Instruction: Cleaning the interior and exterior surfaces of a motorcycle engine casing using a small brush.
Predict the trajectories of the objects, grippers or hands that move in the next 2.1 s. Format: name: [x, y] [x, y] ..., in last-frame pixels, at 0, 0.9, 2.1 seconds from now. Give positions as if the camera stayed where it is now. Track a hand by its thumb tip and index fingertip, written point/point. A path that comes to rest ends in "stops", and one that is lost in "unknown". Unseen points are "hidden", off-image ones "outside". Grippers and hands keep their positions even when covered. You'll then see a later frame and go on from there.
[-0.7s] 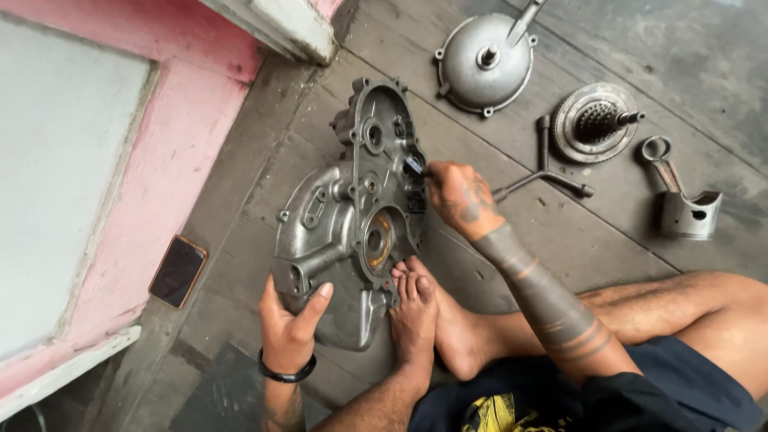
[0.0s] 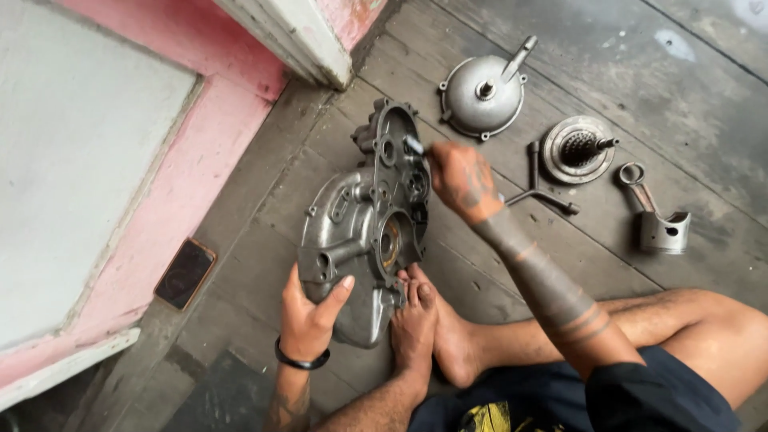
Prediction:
small blue brush: [420, 149] [387, 204] [398, 187]
left hand: [347, 285]/[336, 258] [348, 283]/[334, 264] [366, 285]/[342, 261]
right hand: [435, 163]/[430, 159] [409, 202]/[390, 197] [404, 186]/[391, 193]

